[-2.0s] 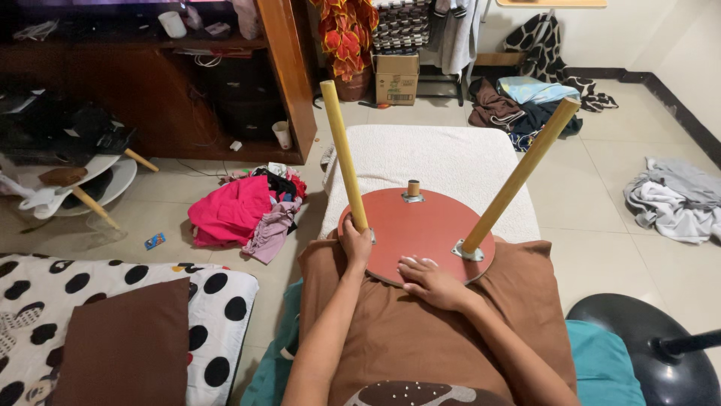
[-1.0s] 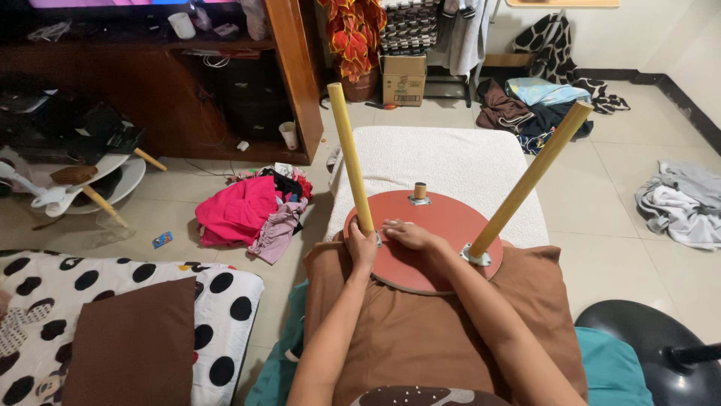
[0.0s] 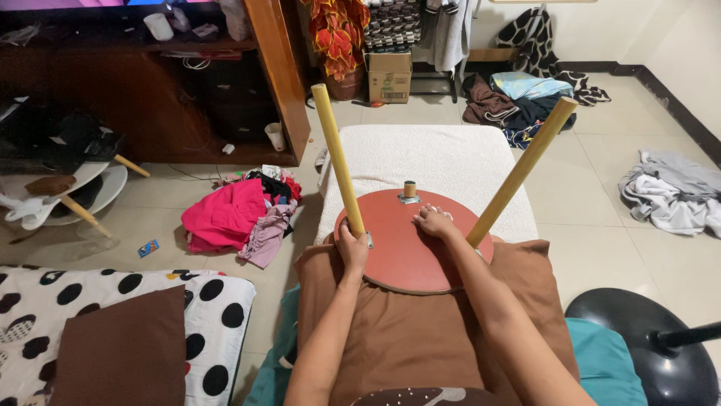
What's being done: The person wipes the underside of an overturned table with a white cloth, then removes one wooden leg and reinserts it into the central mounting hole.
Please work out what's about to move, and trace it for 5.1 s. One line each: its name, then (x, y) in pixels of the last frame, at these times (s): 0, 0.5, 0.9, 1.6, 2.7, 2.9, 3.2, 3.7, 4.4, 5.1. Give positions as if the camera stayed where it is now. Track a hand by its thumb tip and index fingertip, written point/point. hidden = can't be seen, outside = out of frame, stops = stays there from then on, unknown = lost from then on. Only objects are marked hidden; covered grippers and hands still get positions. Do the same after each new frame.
small white cloth: (435, 212) (381, 225) (410, 221) (408, 242) (409, 260) (409, 265) (447, 254) (415, 268) (452, 254) (441, 258)
right hand: (411, 215)/(417, 209) (373, 236)/(367, 227) (396, 229)/(394, 219) (398, 261)/(394, 245) (400, 286)/(394, 266) (399, 291)/(393, 270) (430, 277)/(433, 263) (407, 292)/(403, 276) (435, 273)/(442, 270) (429, 279)/(430, 269)

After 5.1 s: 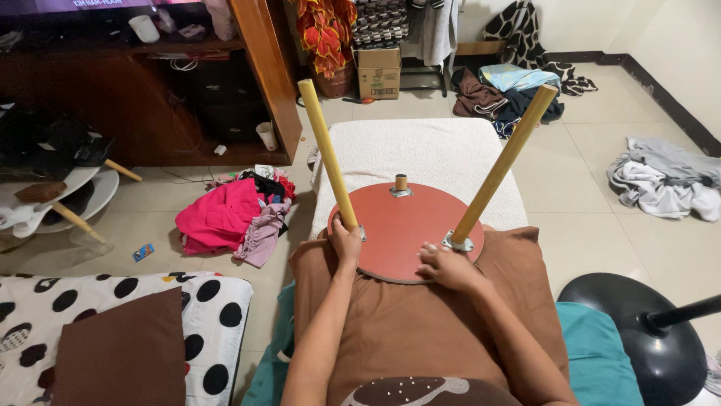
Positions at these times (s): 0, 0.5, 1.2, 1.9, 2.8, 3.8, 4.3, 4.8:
small white cloth: (431, 248) (425, 250) (443, 245) (408, 256) (400, 262) (398, 264) (443, 243) (388, 254)
right hand: (421, 269)/(421, 259) (411, 275)/(414, 266) (436, 259)/(436, 258) (400, 280)/(395, 264) (394, 290)/(387, 272) (392, 294)/(384, 272) (430, 259)/(436, 258) (381, 280)/(377, 261)

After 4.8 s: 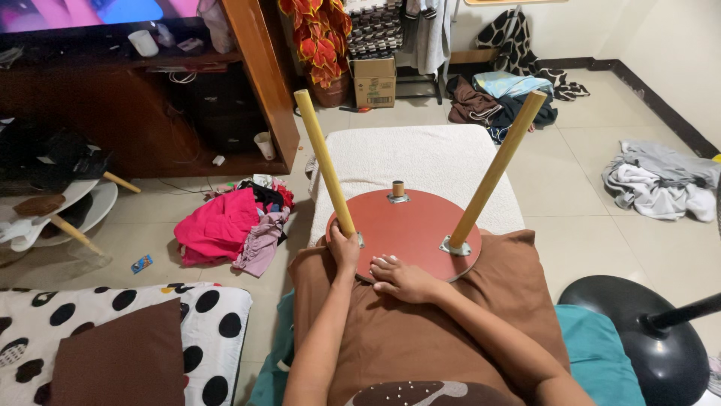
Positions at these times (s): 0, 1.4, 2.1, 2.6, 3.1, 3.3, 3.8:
small white cloth: (385, 261) (380, 244) (405, 232) (381, 245) (426, 227) (415, 230) (376, 248)
right hand: (378, 286)/(374, 268) (374, 257)/(369, 250) (390, 246)/(392, 235) (373, 263)/(367, 251) (410, 236)/(412, 234) (399, 242)/(402, 233) (369, 269)/(361, 254)

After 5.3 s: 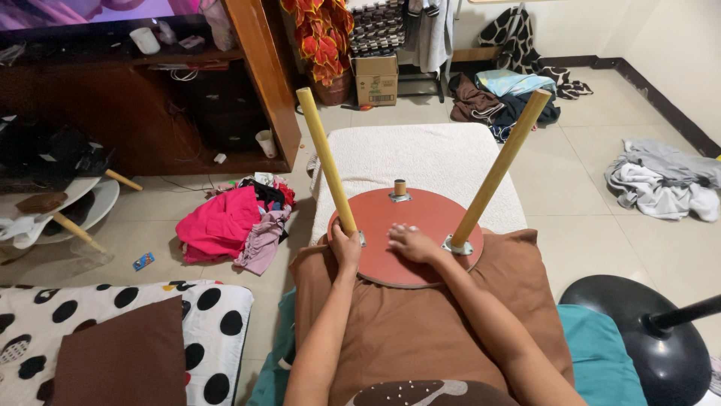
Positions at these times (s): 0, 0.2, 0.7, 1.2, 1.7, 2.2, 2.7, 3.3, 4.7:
small white cloth: (403, 229) (420, 220) (390, 220) (405, 215) (427, 218) (383, 248) (425, 240) (389, 261) (403, 261)
right hand: (390, 243)/(388, 231) (402, 230)/(403, 221) (373, 233)/(372, 224) (387, 222)/(387, 216) (403, 224)/(414, 216) (375, 270)/(370, 254) (409, 256)/(413, 245) (380, 289)/(376, 269) (395, 291)/(391, 267)

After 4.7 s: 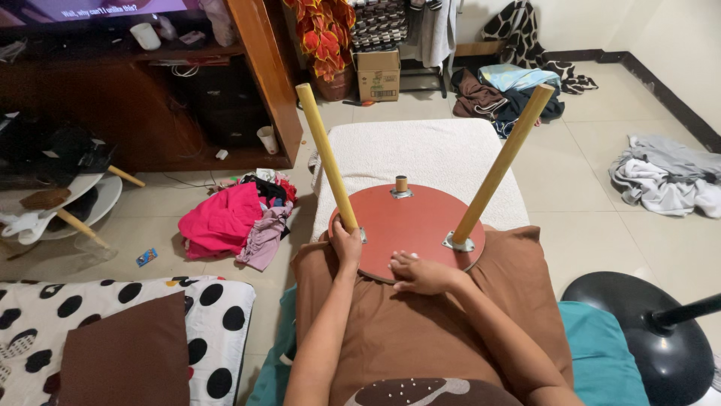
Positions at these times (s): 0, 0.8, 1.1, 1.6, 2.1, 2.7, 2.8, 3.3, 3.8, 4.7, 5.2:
small white cloth: (404, 257) (403, 261) (397, 259) (424, 243) (387, 241) (421, 213) (415, 214) (373, 226) (426, 212) (396, 254) (438, 240)
right hand: (396, 287)/(392, 263) (396, 297)/(394, 269) (393, 290)/(387, 268) (409, 265)/(411, 246) (379, 261)/(375, 246) (401, 220)/(407, 216) (396, 223)/(403, 217) (367, 234)/(362, 228) (407, 215)/(414, 213) (391, 273)/(384, 260) (427, 257)/(427, 250)

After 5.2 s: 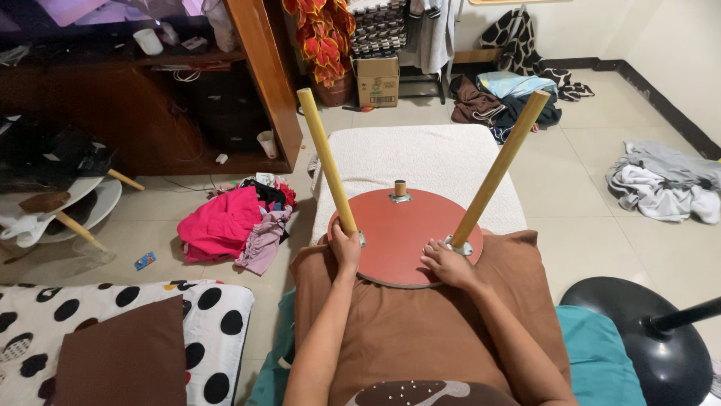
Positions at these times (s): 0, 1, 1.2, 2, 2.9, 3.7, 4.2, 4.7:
right hand: (426, 261)/(426, 254) (455, 266)/(441, 260) (470, 266)/(457, 262) (493, 197)/(495, 197) (497, 192)/(483, 193) (456, 209)/(462, 216) stops

